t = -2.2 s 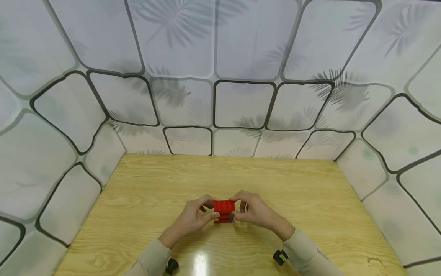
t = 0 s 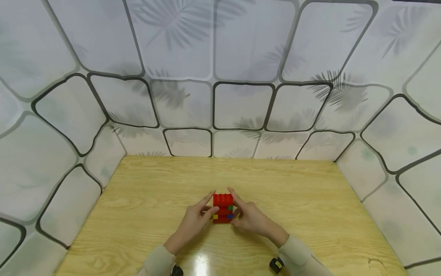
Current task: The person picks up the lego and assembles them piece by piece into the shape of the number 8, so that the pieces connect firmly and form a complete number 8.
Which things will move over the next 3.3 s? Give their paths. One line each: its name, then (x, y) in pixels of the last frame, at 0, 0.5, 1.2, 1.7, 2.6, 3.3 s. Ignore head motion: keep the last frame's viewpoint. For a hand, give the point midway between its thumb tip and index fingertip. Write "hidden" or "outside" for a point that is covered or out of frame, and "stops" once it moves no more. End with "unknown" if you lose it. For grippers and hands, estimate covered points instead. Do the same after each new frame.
red lego figure-8 assembly with yellow, blue and green bricks: (223, 209) (221, 206) (220, 204) (219, 202) (219, 199) (219, 198)
left hand: (216, 199) (215, 195) (214, 191) stops
right hand: (230, 205) (227, 201) (225, 201) (225, 200) stops

